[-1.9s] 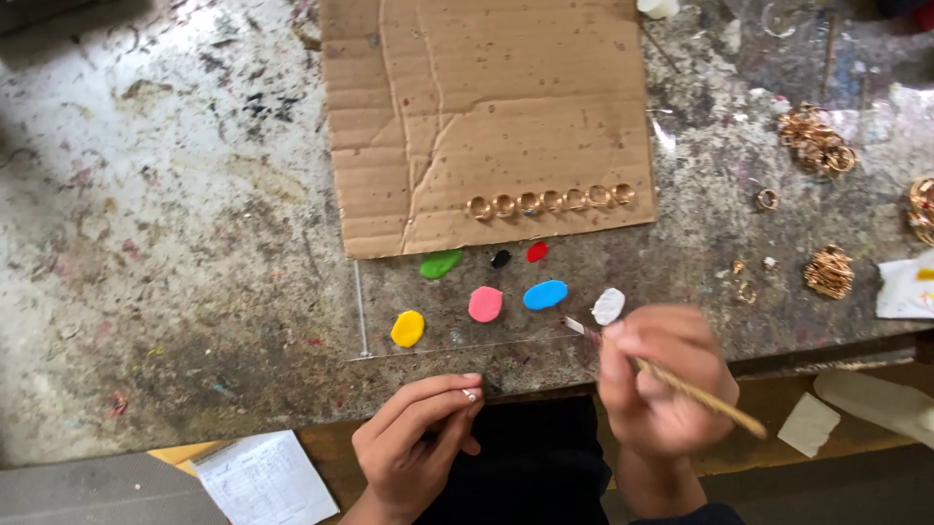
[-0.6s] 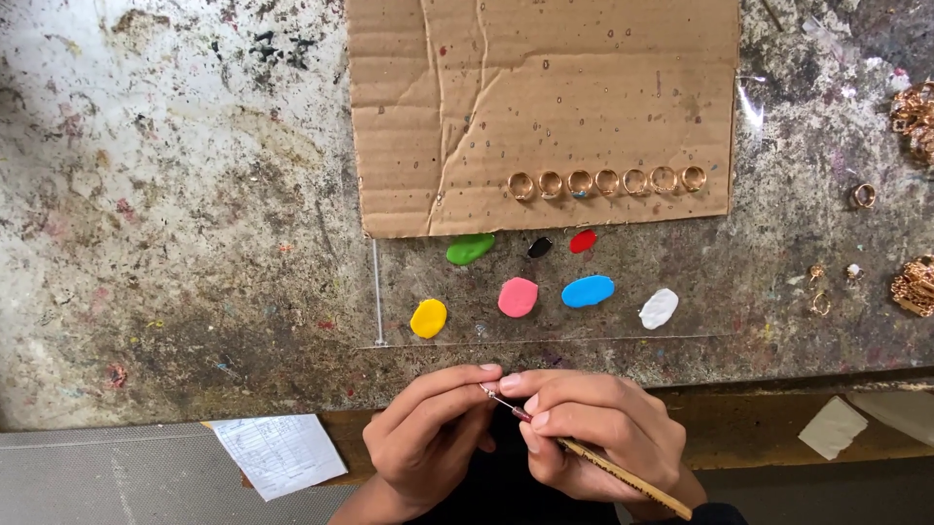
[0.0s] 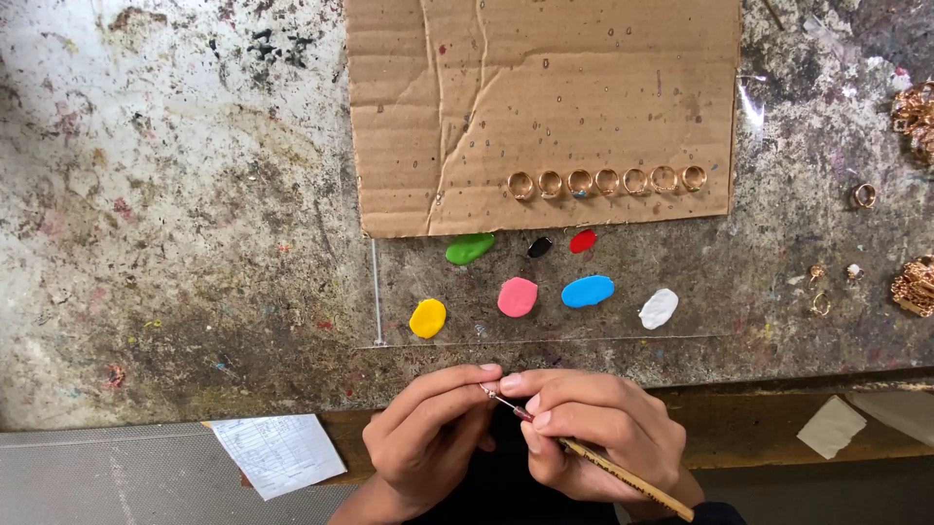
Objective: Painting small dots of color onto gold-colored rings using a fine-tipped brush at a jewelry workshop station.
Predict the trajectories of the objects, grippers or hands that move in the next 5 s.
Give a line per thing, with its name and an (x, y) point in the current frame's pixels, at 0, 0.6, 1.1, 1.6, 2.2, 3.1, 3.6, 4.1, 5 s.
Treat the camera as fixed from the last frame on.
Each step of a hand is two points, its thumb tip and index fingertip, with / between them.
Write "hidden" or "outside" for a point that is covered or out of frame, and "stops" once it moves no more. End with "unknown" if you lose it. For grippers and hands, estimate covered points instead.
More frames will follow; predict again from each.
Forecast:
wooden fine-tipped brush: (591, 456) (592, 457) (615, 465) (688, 392) (680, 361) (592, 457) stops
left hand: (489, 394)/(489, 390) (489, 393)/(489, 391) (479, 410)/(487, 407) (468, 408)/(483, 412) (477, 403)/(486, 407) (478, 400)/(490, 397) stops
right hand: (530, 421)/(538, 421) (531, 416)/(539, 422) (564, 424)/(574, 427) (621, 347)/(635, 351) (619, 323)/(626, 320) (527, 416)/(535, 422) stops

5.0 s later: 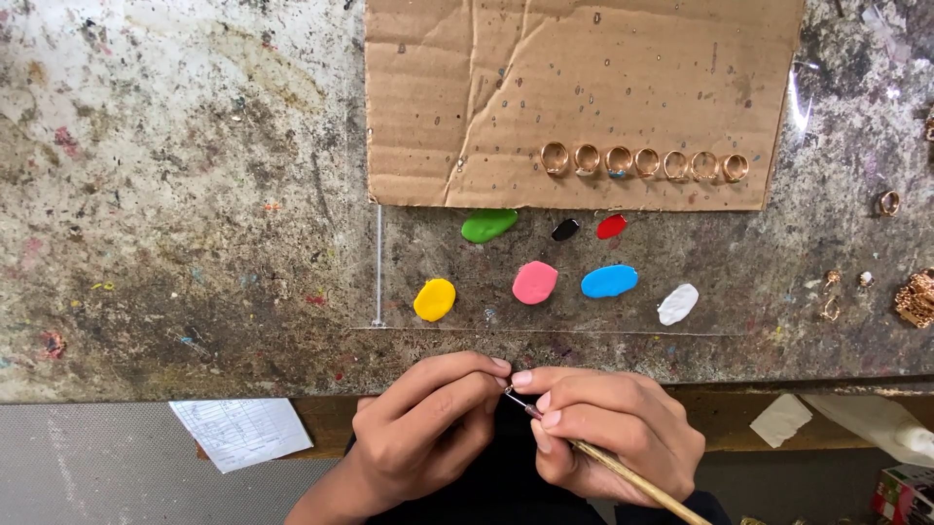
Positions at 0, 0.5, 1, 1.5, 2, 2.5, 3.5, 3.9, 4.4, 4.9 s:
wooden fine-tipped brush: (610, 461) (620, 461) (727, 468) (714, 372) (635, 471) (626, 469) stops
small gold ring: (506, 386) (509, 387) (512, 409) (512, 396) stops
left hand: (489, 389)/(500, 386) (490, 395)/(502, 389) (490, 414)/(506, 414) (494, 406)/(502, 404) (495, 399)/(504, 393) stops
right hand: (541, 415)/(550, 418) (553, 422)/(572, 418) (660, 414)/(665, 415) (648, 331)/(658, 330) (557, 434)/(572, 439) (555, 426)/(568, 426) stops

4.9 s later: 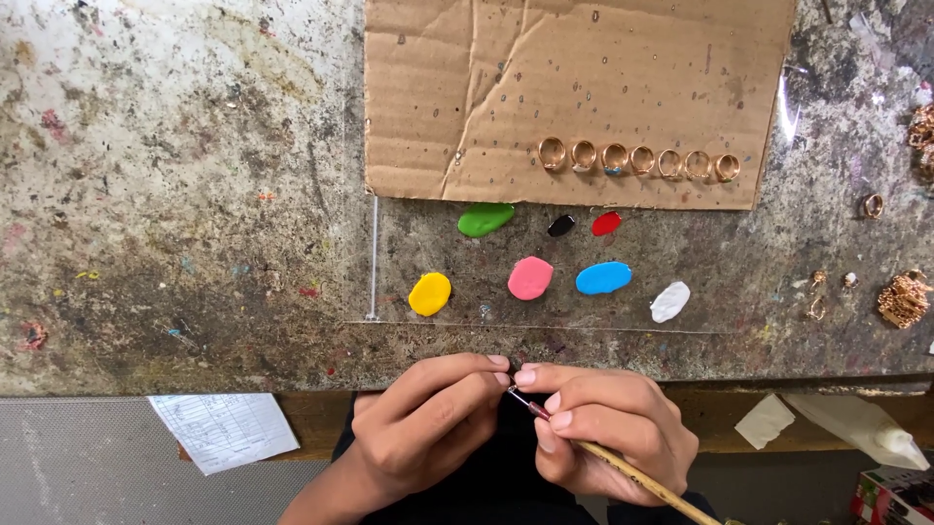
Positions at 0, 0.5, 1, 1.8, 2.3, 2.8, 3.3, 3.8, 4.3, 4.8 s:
left hand: (491, 388)/(502, 381) (491, 390)/(501, 382) (496, 412)/(498, 401) (494, 396)/(490, 390) stops
right hand: (542, 417)/(562, 420) (550, 422)/(572, 419) (560, 436)/(575, 430) (538, 427)/(561, 434) (537, 426)/(560, 433) (536, 426)/(559, 432) (540, 424)/(563, 431) stops

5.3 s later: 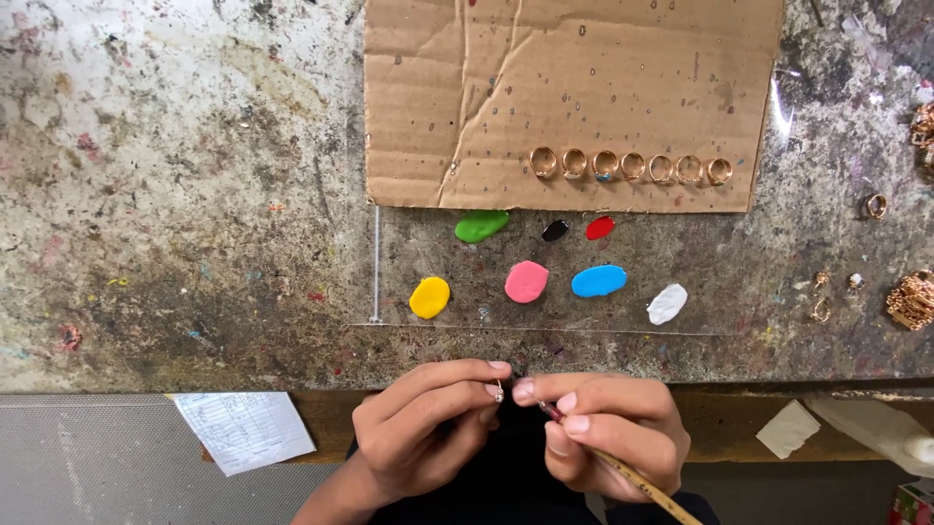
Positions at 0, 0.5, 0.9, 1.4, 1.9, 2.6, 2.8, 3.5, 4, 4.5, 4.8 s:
wooden fine-tipped brush: (610, 459) (577, 442) (572, 443) (648, 464) (724, 455) outside outside (621, 493) (700, 368) (651, 270) (645, 267)
small gold ring: (498, 391) (493, 401) (493, 403) (496, 408) (495, 422) (437, 375) (480, 386) (487, 405) (491, 398) (489, 390) (489, 391)
left hand: (490, 403)/(494, 394) (475, 408)/(483, 403) (474, 408)/(484, 407) (475, 414)/(484, 417) (480, 419)/(485, 422) (427, 370)/(442, 362) (474, 381)/(472, 391) (486, 406)/(460, 427) (484, 398)/(466, 417) (484, 392)/(468, 409) (484, 391)/(468, 408)
right hand: (561, 431)/(577, 425) (509, 414)/(531, 409) (508, 410)/(534, 408) (555, 435)/(639, 451) (688, 447)/(718, 451) outside outside (555, 459)/(550, 449) (614, 333)/(632, 321) (581, 248)/(594, 242) (575, 244)/(589, 238)

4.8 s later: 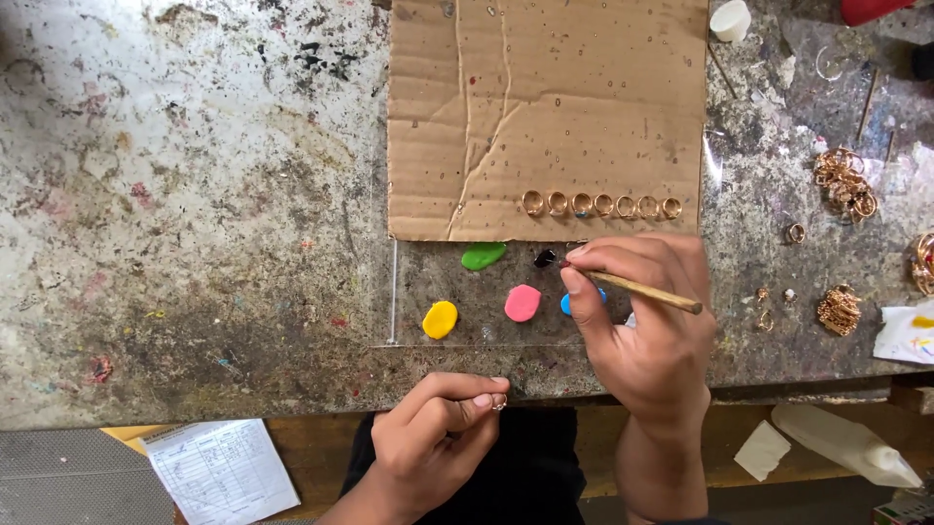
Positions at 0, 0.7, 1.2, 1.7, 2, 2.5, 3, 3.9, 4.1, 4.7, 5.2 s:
wooden fine-tipped brush: (625, 283) (611, 451) (602, 448) (598, 449) (596, 448) (591, 447) stops
left hand: (493, 403)/(480, 419) (493, 406)/(482, 414) (493, 404)/(484, 414) (495, 404)/(487, 407) stops
right hand: (568, 267)/(579, 262) (546, 421)/(556, 422) (539, 415)/(546, 422) (534, 414)/(545, 418) (531, 416)/(544, 418) (530, 417)/(547, 418) stops

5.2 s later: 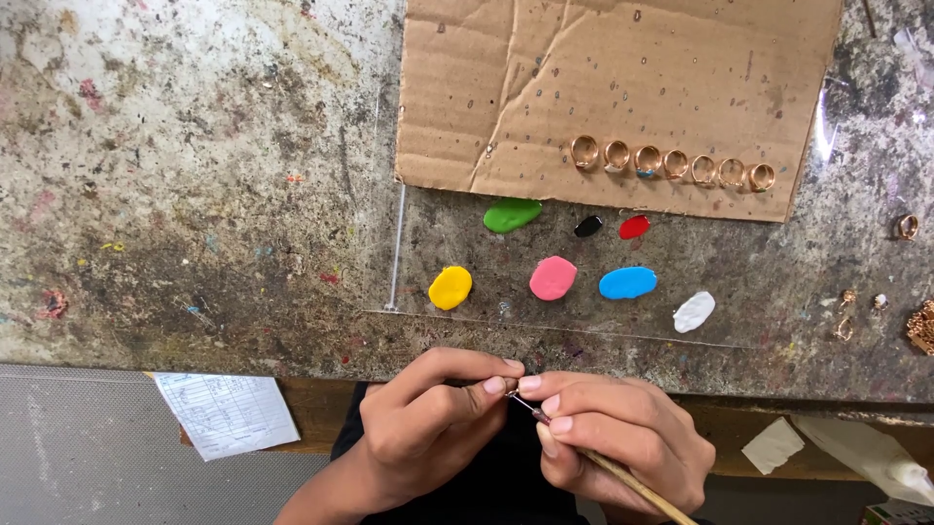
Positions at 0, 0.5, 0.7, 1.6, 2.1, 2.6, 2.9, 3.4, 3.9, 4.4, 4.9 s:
wooden fine-tipped brush: (610, 465) (612, 464) (610, 463) (625, 487) (787, 518) outside outside outside (775, 410) (731, 292) (717, 285)
small gold ring: (511, 388) (510, 389) (510, 388) (509, 392) (512, 393) (488, 384) (444, 362) (485, 384) (532, 396) (526, 389) (525, 384)
left hand: (506, 397)/(495, 396) (505, 395)/(494, 396) (503, 395)/(495, 397) (504, 397)/(491, 403) (505, 393)/(481, 417) (486, 366)/(477, 405) (452, 350)/(452, 357) (494, 403)/(496, 385) (516, 410)/(535, 401) (522, 403)/(527, 396) (522, 399)/(527, 390)
right hand: (542, 427)/(562, 427) (542, 427)/(563, 424) (541, 426)/(562, 424) (564, 444)/(566, 428) (747, 494)/(749, 450) outside outside outside (714, 371)/(739, 362) (666, 264)/(674, 261) (658, 254)/(669, 252)

